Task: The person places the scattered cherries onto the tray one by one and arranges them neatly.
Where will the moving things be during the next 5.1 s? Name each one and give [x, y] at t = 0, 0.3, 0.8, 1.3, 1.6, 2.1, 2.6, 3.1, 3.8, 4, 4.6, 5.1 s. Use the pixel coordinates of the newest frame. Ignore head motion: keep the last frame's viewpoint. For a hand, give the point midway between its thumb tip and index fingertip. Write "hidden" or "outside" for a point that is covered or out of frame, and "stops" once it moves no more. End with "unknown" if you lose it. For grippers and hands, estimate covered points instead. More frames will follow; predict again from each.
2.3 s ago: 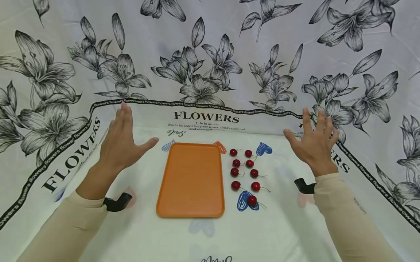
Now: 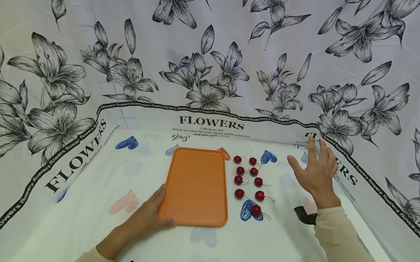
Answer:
red cherry: [256, 210] [256, 210] [256, 210] [256, 210] [256, 210] [256, 210] [256, 210] [256, 210] [260, 201] [262, 188] [244, 155] [220, 138]
right hand: [297, 147] [303, 147] [314, 153] [310, 171] [294, 181] [271, 192] [260, 204] [258, 213] [263, 203] [265, 190] [247, 156] [223, 139]

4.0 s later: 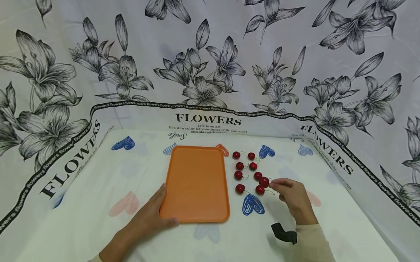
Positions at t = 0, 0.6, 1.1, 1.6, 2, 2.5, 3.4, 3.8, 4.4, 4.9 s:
red cherry: [264, 182] [244, 150] [220, 134] [199, 134] [187, 139] [184, 145] [180, 148] stops
right hand: [266, 184] [247, 151] [222, 136] [199, 136] [188, 140] [183, 145] [179, 149] [184, 138] [200, 117] [236, 123]

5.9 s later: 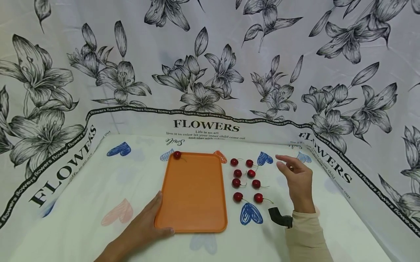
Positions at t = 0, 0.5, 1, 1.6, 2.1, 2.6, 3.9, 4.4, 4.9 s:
red cherry: [256, 184] [256, 184] [256, 184] [256, 183] [260, 178] [261, 168] [213, 126] [190, 126] [179, 140]
right hand: [275, 160] [267, 172] [261, 184] [262, 188] [265, 185] [268, 173] [221, 131] [197, 131] [184, 143]

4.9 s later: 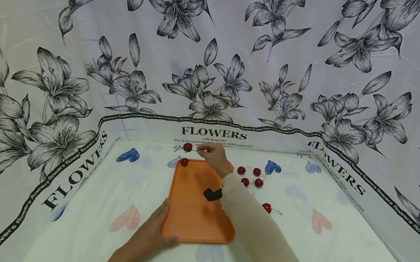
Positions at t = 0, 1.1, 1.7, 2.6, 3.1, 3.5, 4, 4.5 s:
red cherry: [188, 147] [181, 168] stops
right hand: [192, 151] [184, 171] [187, 165] [209, 136] [245, 140] [279, 154] [284, 181] [273, 207]

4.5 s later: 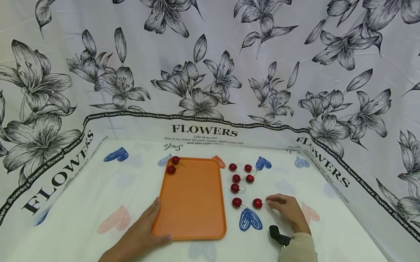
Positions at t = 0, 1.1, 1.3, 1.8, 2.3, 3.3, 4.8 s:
red cherry: [257, 203] [275, 171] [276, 161] [260, 141] [236, 135] [183, 149] [169, 173]
right hand: [263, 202] [279, 176] [281, 166] [267, 145] [241, 138] [186, 152] [171, 173]

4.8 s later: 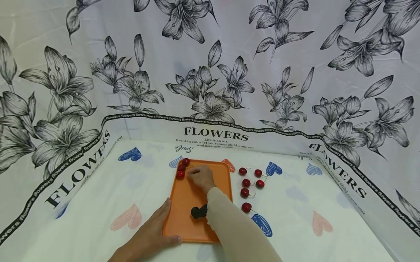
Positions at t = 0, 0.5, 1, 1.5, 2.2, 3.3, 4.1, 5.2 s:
right hand: [182, 175] [181, 176] [188, 161] [205, 145] [271, 151] [268, 164] [263, 176] [261, 185]

